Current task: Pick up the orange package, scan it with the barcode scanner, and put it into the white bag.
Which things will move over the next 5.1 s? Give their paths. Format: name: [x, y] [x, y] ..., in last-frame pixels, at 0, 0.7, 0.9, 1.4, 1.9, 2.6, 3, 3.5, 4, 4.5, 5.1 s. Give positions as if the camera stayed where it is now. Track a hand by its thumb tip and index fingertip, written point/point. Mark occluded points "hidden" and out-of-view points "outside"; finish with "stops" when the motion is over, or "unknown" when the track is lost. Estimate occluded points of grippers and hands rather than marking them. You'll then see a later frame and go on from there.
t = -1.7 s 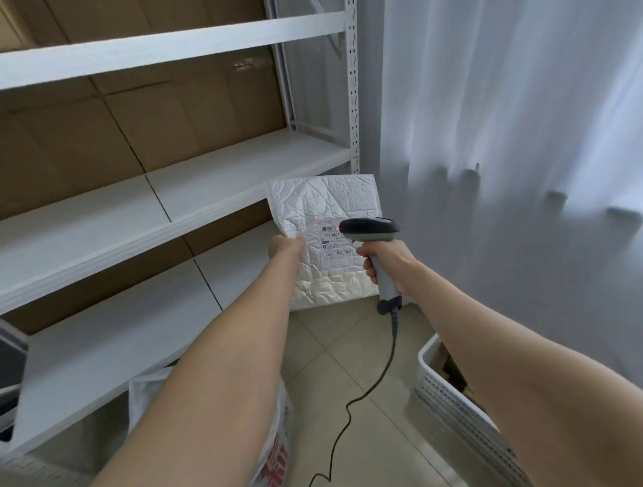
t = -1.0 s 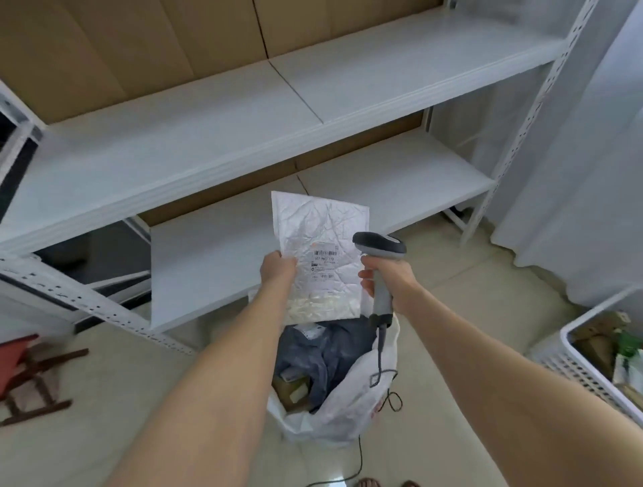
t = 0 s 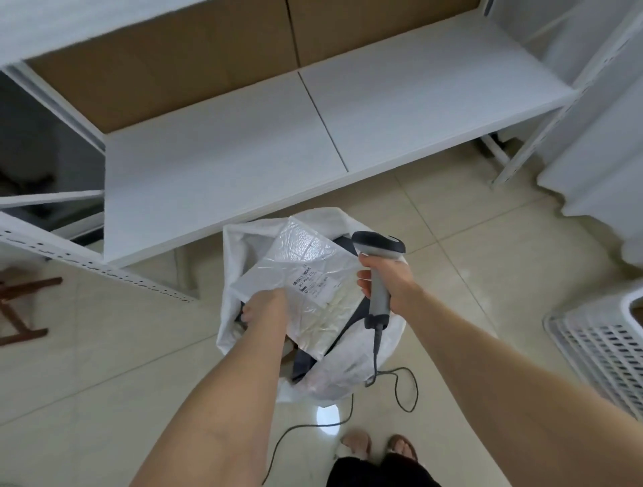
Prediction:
white padded package: [304, 284] [316, 286] stops
barcode scanner: [379, 269] outside outside outside outside outside outside hidden hidden hidden outside
left hand: [285, 294]/[272, 299] outside/[627, 153] outside outside outside outside outside outside outside outside outside
right hand: [357, 261]/[363, 264] outside outside outside outside outside outside unknown

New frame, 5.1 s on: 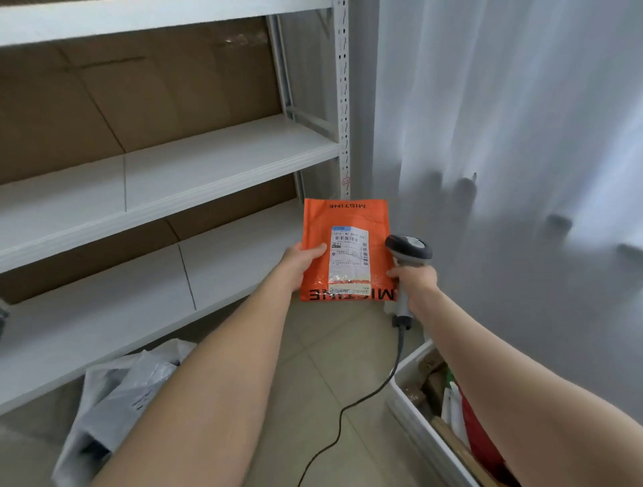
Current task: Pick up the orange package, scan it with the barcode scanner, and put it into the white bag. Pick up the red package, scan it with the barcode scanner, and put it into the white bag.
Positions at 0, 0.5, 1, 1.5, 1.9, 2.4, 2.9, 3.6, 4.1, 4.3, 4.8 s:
barcode scanner: [407, 269] [280, 324] [104, 358] [100, 392] [110, 399] [92, 421] [107, 407] [197, 382] [362, 391] [410, 374] [516, 370]
orange mailer package: [348, 250] [223, 312] [78, 362] [88, 401] [110, 410] [112, 405] [121, 404] [121, 404] [121, 404] [121, 404] hidden
white woven bag: [121, 412] [121, 412] [121, 412] [131, 434] [168, 425] [146, 419] [138, 428] [181, 384] stops
left hand: [327, 246]/[323, 246] [185, 353]/[184, 343] [26, 403]/[36, 393] [36, 432]/[43, 423] [72, 439]/[85, 432] [60, 403]/[68, 396] [62, 415]/[72, 410] [175, 349]/[190, 337] [315, 357]/[324, 345] [361, 342]/[367, 334] [464, 334]/[465, 330]
right hand: [385, 276]/[397, 271] [263, 332]/[272, 330] [80, 367]/[87, 360] [93, 403]/[92, 401] [108, 408]/[111, 407] [81, 433]/[100, 427] [96, 418]/[100, 416] [182, 375]/[188, 374] [344, 376]/[352, 377] [392, 360]/[396, 362] [500, 355]/[498, 361]

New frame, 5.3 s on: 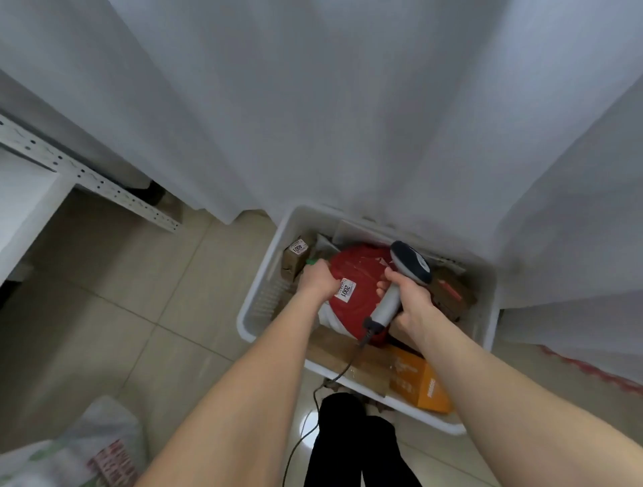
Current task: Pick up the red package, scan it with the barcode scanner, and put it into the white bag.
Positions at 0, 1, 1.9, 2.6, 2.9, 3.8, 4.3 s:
barcode scanner: [400, 281] [383, 283] [378, 258] outside outside hidden hidden
red plastic package: [360, 288] [365, 286] [280, 190] outside outside hidden outside
left hand: [340, 281]/[333, 277] [349, 280]/[332, 275] [257, 195]/[253, 182] outside outside unknown
right hand: [379, 271]/[380, 276] [366, 275]/[369, 279] [341, 240]/[341, 252] outside outside unknown

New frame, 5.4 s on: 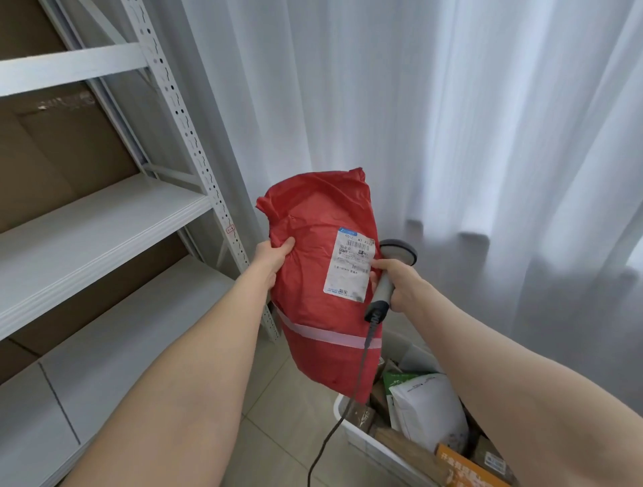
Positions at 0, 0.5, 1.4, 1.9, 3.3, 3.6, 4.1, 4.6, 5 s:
barcode scanner: [390, 273] [397, 271] [379, 274] [366, 269] [339, 279] [329, 284] [338, 299] [249, 358] [81, 462]
red plastic package: [323, 281] [318, 280] [301, 279] [289, 281] [254, 277] [247, 282] [251, 296] [152, 396] outside
left hand: [297, 235]/[288, 241] [295, 260]/[280, 265] [277, 270]/[262, 279] [269, 272]/[256, 280] [238, 268]/[227, 275] [230, 272]/[219, 283] [227, 287]/[217, 297] [106, 386]/[94, 390] outside
right hand: [365, 265]/[366, 263] [381, 268]/[386, 265] [361, 274]/[364, 276] [349, 268]/[352, 270] [321, 280]/[322, 280] [314, 287]/[313, 287] [318, 300]/[318, 303] [218, 364]/[227, 360] [28, 477]/[56, 467]

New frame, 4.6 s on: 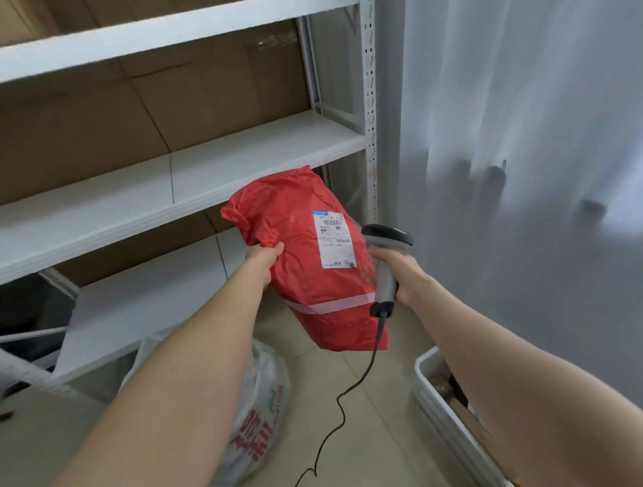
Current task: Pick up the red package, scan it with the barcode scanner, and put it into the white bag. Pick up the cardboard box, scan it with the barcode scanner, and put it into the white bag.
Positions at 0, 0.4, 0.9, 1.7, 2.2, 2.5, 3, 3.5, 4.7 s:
barcode scanner: [386, 259] [264, 281] [192, 329] [213, 376] [223, 365] [222, 359] [221, 360] [262, 357] [508, 334]
red plastic package: [311, 259] [200, 272] [149, 300] [199, 374] [200, 393] [194, 381] [195, 381] [201, 340] [201, 340]
left hand: [285, 242]/[274, 244] [164, 278]/[160, 279] [111, 314]/[113, 312] [175, 370]/[180, 337] [188, 379]/[202, 372] [208, 392]/[218, 361] [207, 381]/[214, 372] [235, 327]/[247, 320] [461, 311]/[462, 305]
right hand: [364, 253]/[367, 256] [241, 274]/[250, 279] [176, 319]/[187, 328] [204, 373]/[206, 368] [215, 360]/[219, 357] [213, 354]/[216, 352] [212, 356]/[215, 355] [254, 345]/[256, 346] [495, 322]/[493, 326]

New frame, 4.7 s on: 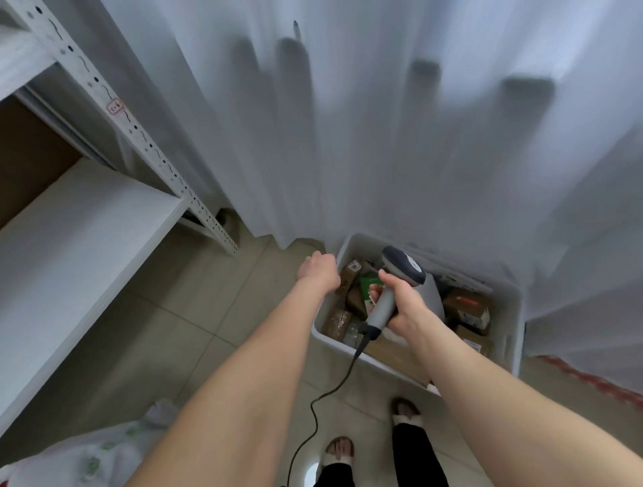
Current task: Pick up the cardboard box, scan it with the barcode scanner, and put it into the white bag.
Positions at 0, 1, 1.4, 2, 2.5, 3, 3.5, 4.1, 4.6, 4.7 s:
barcode scanner: [394, 284] [374, 267] [366, 262] [360, 258] [372, 243] [374, 193] [319, 192] [235, 179] [179, 188] [157, 198]
small cardboard box: [348, 278] [354, 265] [351, 262] [339, 260] [345, 235] [334, 183] [242, 180] [161, 178] [110, 191] [83, 207]
left hand: [332, 275]/[330, 261] [355, 274]/[349, 256] [351, 267]/[348, 257] [338, 267]/[333, 254] [339, 247]/[340, 235] [328, 205]/[323, 209] [241, 213]/[228, 210] [163, 217]/[154, 212] [114, 232]/[106, 232] [90, 247]/[79, 252]
right hand: [374, 275]/[375, 282] [364, 262]/[363, 265] [357, 257]/[354, 261] [351, 253]/[349, 257] [356, 225]/[351, 237] [350, 200]/[348, 199] [298, 192]/[303, 200] [212, 194]/[216, 198] [143, 198]/[157, 206] [120, 210]/[134, 213]

